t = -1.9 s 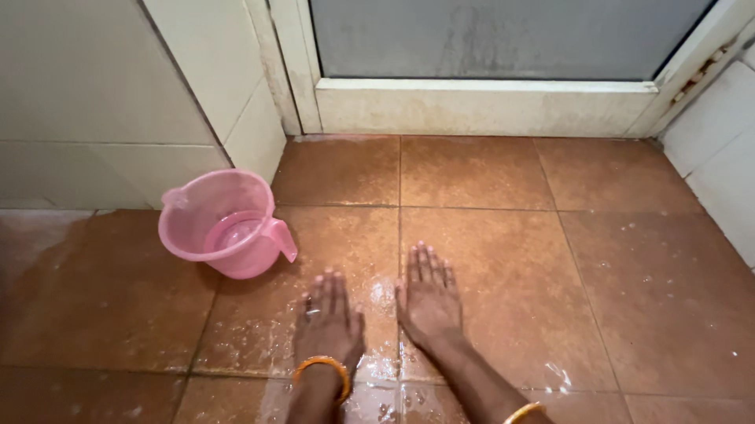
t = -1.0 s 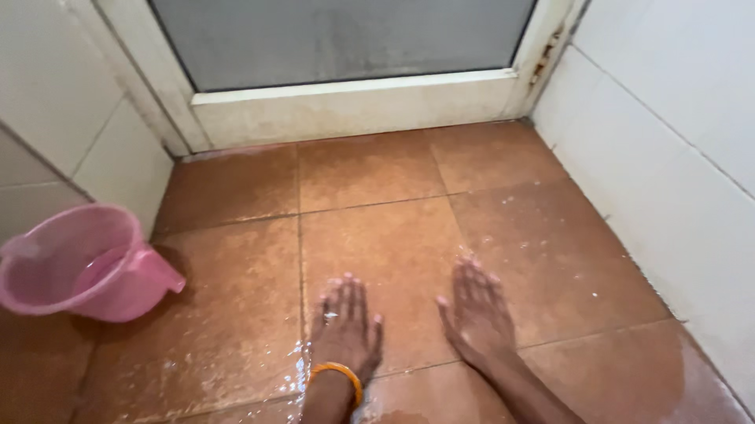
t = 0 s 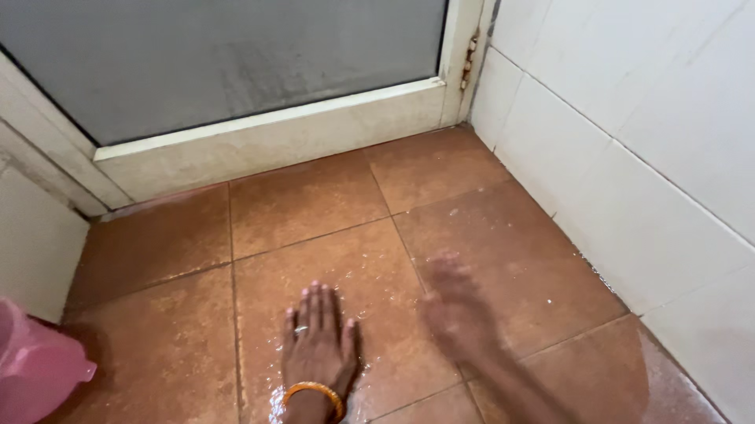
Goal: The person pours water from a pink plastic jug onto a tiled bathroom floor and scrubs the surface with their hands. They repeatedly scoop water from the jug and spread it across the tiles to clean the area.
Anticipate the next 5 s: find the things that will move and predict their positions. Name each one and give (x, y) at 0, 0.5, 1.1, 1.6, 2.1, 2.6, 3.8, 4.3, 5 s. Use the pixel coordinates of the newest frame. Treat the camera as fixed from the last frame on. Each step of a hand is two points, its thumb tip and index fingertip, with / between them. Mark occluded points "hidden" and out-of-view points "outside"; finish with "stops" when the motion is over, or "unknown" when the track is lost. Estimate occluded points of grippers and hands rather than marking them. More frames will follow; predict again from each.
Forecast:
left hand: (348, 321)/(322, 283) (356, 302)/(331, 269) (334, 292)/(305, 264) (339, 293)/(311, 261) (335, 254)/(301, 229) (333, 248)/(296, 223) (324, 241)/(296, 223) (255, 303)/(228, 281) (342, 317)/(316, 285)
right hand: (429, 299)/(435, 267) (426, 255)/(445, 221) (494, 231)/(514, 205) (362, 266)/(364, 230) (481, 195)/(504, 176) (367, 221)/(363, 193) (385, 204)/(391, 175) (265, 313)/(264, 275) (387, 285)/(393, 248)

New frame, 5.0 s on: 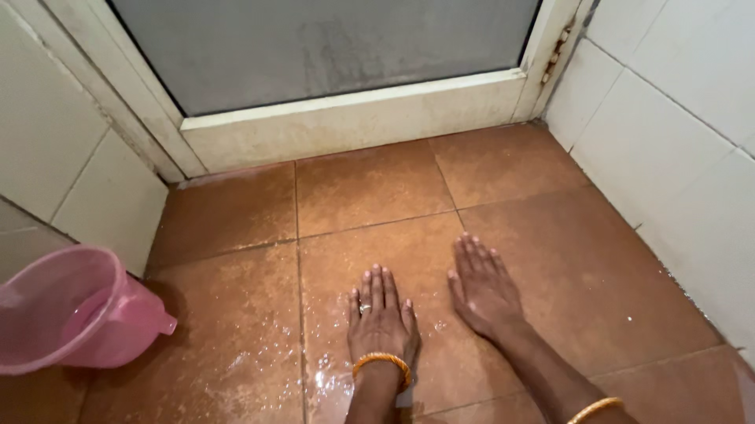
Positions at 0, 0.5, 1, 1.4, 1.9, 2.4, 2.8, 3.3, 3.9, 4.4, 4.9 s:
left hand: (407, 299)/(381, 265) (252, 343)/(220, 314) (401, 325)/(373, 287) (268, 365)/(239, 331) (371, 365)/(345, 326) (261, 385)/(232, 346) (275, 382)/(247, 344) (241, 361)/(208, 329) (300, 326)/(268, 292) (245, 308)/(214, 282) (160, 302)/(126, 313)
right hand: (451, 274)/(459, 237) (296, 364)/(297, 314) (440, 301)/(452, 262) (295, 390)/(302, 334) (405, 331)/(421, 284) outside/(292, 365) (359, 357)/(372, 304) (287, 371)/(304, 310) (397, 265)/(422, 229) (260, 260)/(271, 221) (319, 223)/(325, 183)

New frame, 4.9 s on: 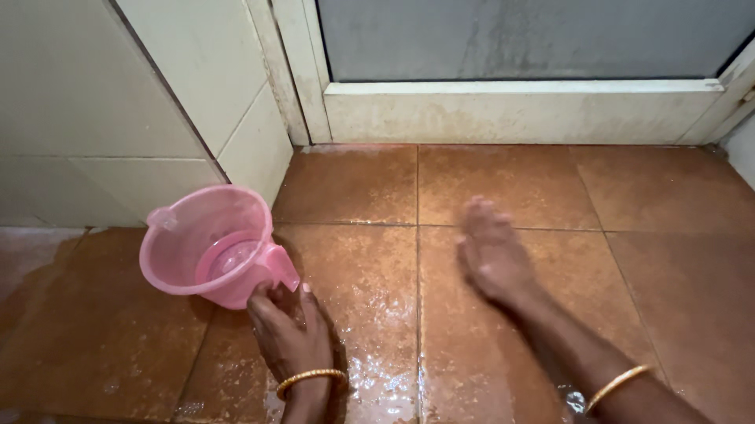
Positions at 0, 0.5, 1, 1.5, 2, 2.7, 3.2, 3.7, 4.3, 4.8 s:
pink plastic jug: (215, 247) (221, 260) (362, 245) (394, 248) (385, 212) stops
left hand: (306, 286)/(274, 288) (284, 259)/(281, 264) (390, 312)/(382, 308) (405, 296)/(396, 284) (393, 246)/(398, 256) (455, 295)/(429, 265) (468, 338)/(439, 294) (453, 359)/(434, 316) (470, 314)/(443, 269) (387, 274)/(349, 284)
right hand: (459, 239)/(469, 199) (342, 315)/(343, 269) (500, 267)/(528, 238) (456, 293)/(465, 262) (648, 287)/(685, 268) (544, 322)/(548, 284) (655, 345)/(687, 313) (493, 371)/(516, 316) (584, 266)/(614, 237) (548, 267)/(564, 230)

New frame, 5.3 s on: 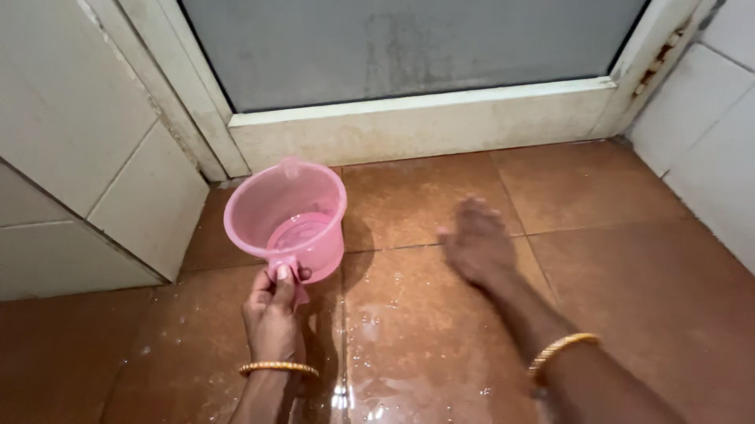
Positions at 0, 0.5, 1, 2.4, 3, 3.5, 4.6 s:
pink plastic jug: (289, 224) (269, 188) (333, 153) (333, 184) stops
left hand: (284, 268)/(293, 261) (255, 217)/(260, 215) (317, 177)/(322, 172) (284, 234)/(259, 219) (218, 290)/(186, 265) (297, 342)/(277, 306) (340, 405)/(312, 355)
right hand: (440, 232)/(467, 199) (338, 299)/(339, 266) (298, 285)/(310, 245) (294, 293)/(293, 266) (276, 291)/(287, 243) (299, 328)/(298, 282) (366, 369)/(380, 317)

